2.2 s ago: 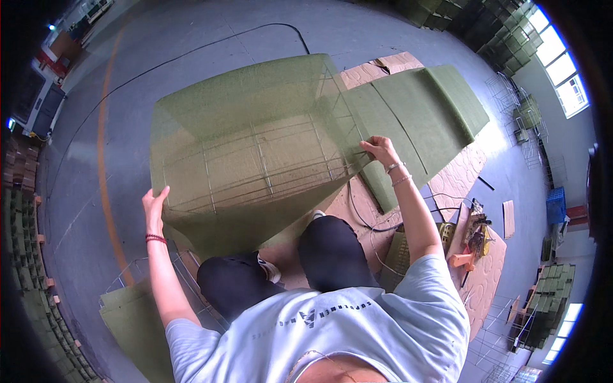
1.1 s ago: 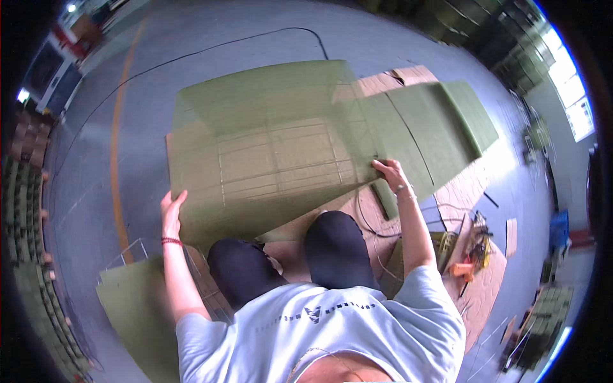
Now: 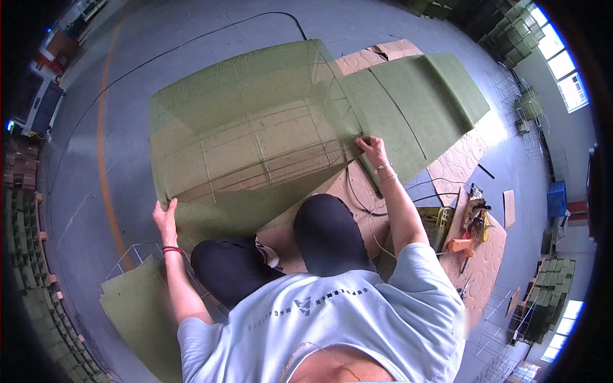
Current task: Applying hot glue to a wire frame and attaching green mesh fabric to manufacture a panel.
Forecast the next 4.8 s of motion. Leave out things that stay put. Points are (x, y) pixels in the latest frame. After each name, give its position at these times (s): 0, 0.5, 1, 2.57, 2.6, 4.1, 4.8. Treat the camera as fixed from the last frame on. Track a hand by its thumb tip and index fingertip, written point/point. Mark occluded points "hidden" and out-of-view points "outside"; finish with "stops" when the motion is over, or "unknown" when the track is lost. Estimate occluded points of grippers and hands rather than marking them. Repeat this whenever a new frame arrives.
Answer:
green mesh sheet: (254, 134) (247, 140) (239, 139) (252, 133) (251, 134) (237, 120) (240, 106)
wire box frame: (257, 139) (251, 147) (243, 145) (255, 137) (255, 139) (244, 130) (242, 110)
left hand: (175, 200)/(168, 194) (178, 200)/(174, 193) (175, 203)/(172, 200) (172, 206)/(168, 203) (172, 206)/(170, 203) (164, 184)/(163, 188) (153, 144)/(150, 142)
right hand: (355, 140)/(356, 143) (367, 140)/(366, 143) (365, 138)/(364, 139) (353, 142)/(353, 144) (352, 143)/(353, 145) (357, 120)/(357, 122) (336, 87)/(342, 90)

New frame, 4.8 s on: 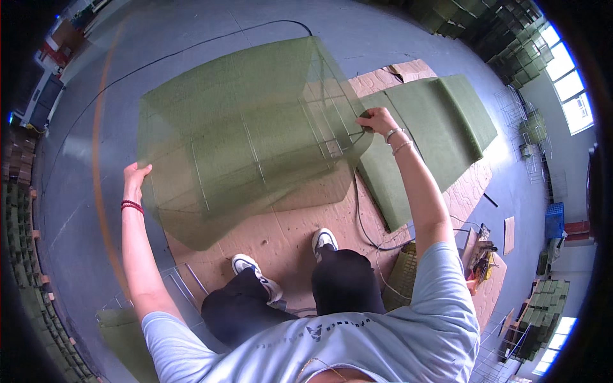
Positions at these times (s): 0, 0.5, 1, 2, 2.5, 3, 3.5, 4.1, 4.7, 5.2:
green mesh sheet: (249, 134) (238, 146) (242, 145) (243, 139) (245, 138) (248, 137) (246, 138) (242, 149) (244, 126) (227, 111)
wire box frame: (251, 139) (242, 144) (245, 143) (248, 141) (248, 142) (250, 141) (246, 141) (244, 145) (245, 122) (233, 115)
left hand: (148, 168)/(146, 164) (156, 194)/(151, 190) (156, 208)/(152, 201) (171, 211)/(169, 217) (169, 211)/(168, 218) (169, 209)/(166, 215) (169, 212)/(165, 225) (112, 148)/(110, 154) (131, 149)/(128, 154) (142, 155)/(141, 155)
right hand: (356, 119)/(362, 122) (360, 132)/(361, 134) (352, 140)/(352, 142) (350, 144)/(351, 146) (345, 148)/(348, 143) (344, 148)/(346, 145) (342, 150)/(345, 151) (338, 82)/(346, 88) (335, 91)/(341, 93) (339, 94)/(342, 92)

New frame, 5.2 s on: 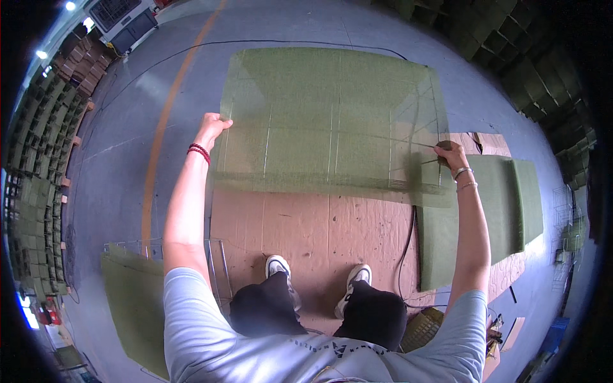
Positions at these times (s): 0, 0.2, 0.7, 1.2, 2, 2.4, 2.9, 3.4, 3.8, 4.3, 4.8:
green mesh sheet: (333, 120) (326, 143) (324, 153) (343, 165) (345, 161) (330, 157) (329, 157) (320, 155) (328, 155) (344, 158) (343, 152)
wire box frame: (333, 124) (327, 146) (332, 160) stops
left hand: (230, 122)/(229, 122) (228, 141)/(227, 140) (216, 170)/(212, 171) (212, 190)/(211, 184) (214, 193)/(212, 191) (216, 194)/(214, 194) (226, 198)/(227, 200) (230, 199)/(231, 201) (234, 200)/(233, 202) (220, 195)/(218, 193) (212, 192)/(212, 192)
right hand: (435, 147)/(437, 146) (437, 161)/(438, 160) (451, 178)/(455, 178) (441, 203)/(440, 205) (435, 211)/(436, 211) (431, 207)/(429, 207) (442, 203)/(436, 200) (451, 198)/(445, 194) (449, 208)/(443, 204) (436, 208)/(435, 209) (431, 206)/(429, 206)

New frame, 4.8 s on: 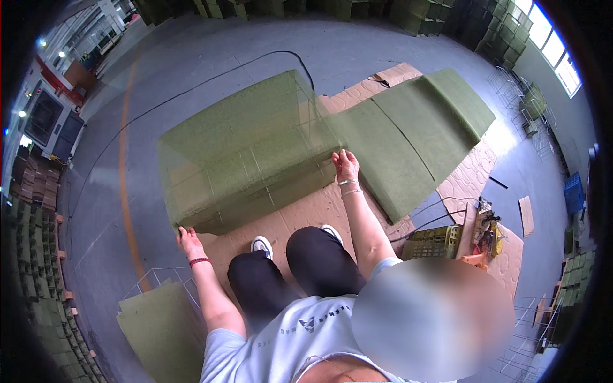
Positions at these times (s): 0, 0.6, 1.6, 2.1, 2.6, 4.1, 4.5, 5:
green mesh sheet: (249, 148) (260, 152) (239, 156) (252, 154) stops
left hand: (179, 227)/(180, 227) (184, 225)/(190, 227) (184, 230)/(185, 228) (179, 226)/(187, 226) (182, 224)/(184, 227) (261, 193)/(265, 195) stops

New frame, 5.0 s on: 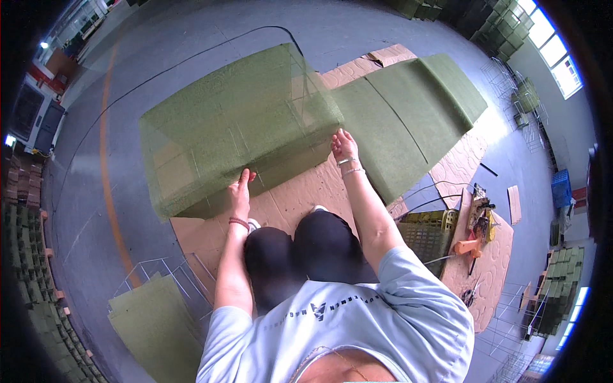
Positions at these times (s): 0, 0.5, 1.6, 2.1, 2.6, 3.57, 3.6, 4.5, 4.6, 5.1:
green mesh sheet: (239, 129) (235, 132) (229, 133) (227, 134) (221, 132) (225, 138) stops
left hand: (246, 171)/(252, 175) (245, 171)/(250, 174) (251, 171)/(257, 175) (196, 191)/(207, 195) (177, 207)/(181, 207) (270, 147)/(251, 124) (271, 148)/(252, 125) (271, 168)/(269, 137) (268, 167)/(268, 138) (265, 157)/(265, 137)
right hand: (340, 129)/(340, 130) (316, 139)/(311, 143) (255, 170)/(255, 171) (255, 169)/(262, 172) (253, 168)/(258, 171) (263, 159)/(264, 161) (263, 160)/(264, 161) (310, 131)/(312, 141) (311, 133)/(313, 143) (344, 115)/(344, 119)

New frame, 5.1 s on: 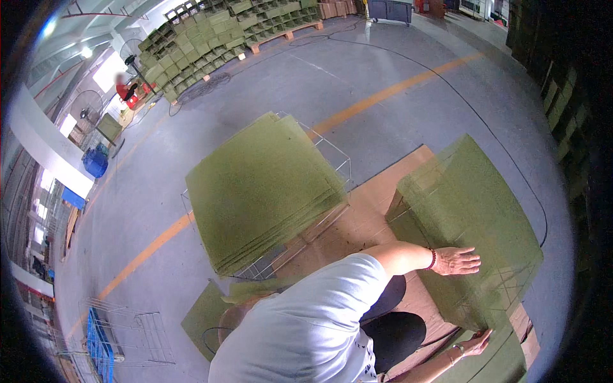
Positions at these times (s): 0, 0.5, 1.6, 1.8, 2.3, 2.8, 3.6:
green mesh sheet: (469, 232) (483, 237) (465, 231) (467, 231) (466, 229) (467, 227) (480, 241)
orange hot glue gun: outside outside hidden hidden hidden (436, 381) (448, 333)
left hand: (460, 273)/(478, 270) (458, 261)/(475, 261) (464, 286)/(481, 267) (469, 286)/(484, 268) (468, 284)/(482, 268) (468, 280)/(480, 266) (479, 252)/(471, 244)
right hand: (492, 330)/(487, 330) outside (371, 166)/(370, 169) (376, 178)/(376, 179) (387, 207)/(387, 206) (386, 229)/(387, 226) (428, 330)/(432, 324)

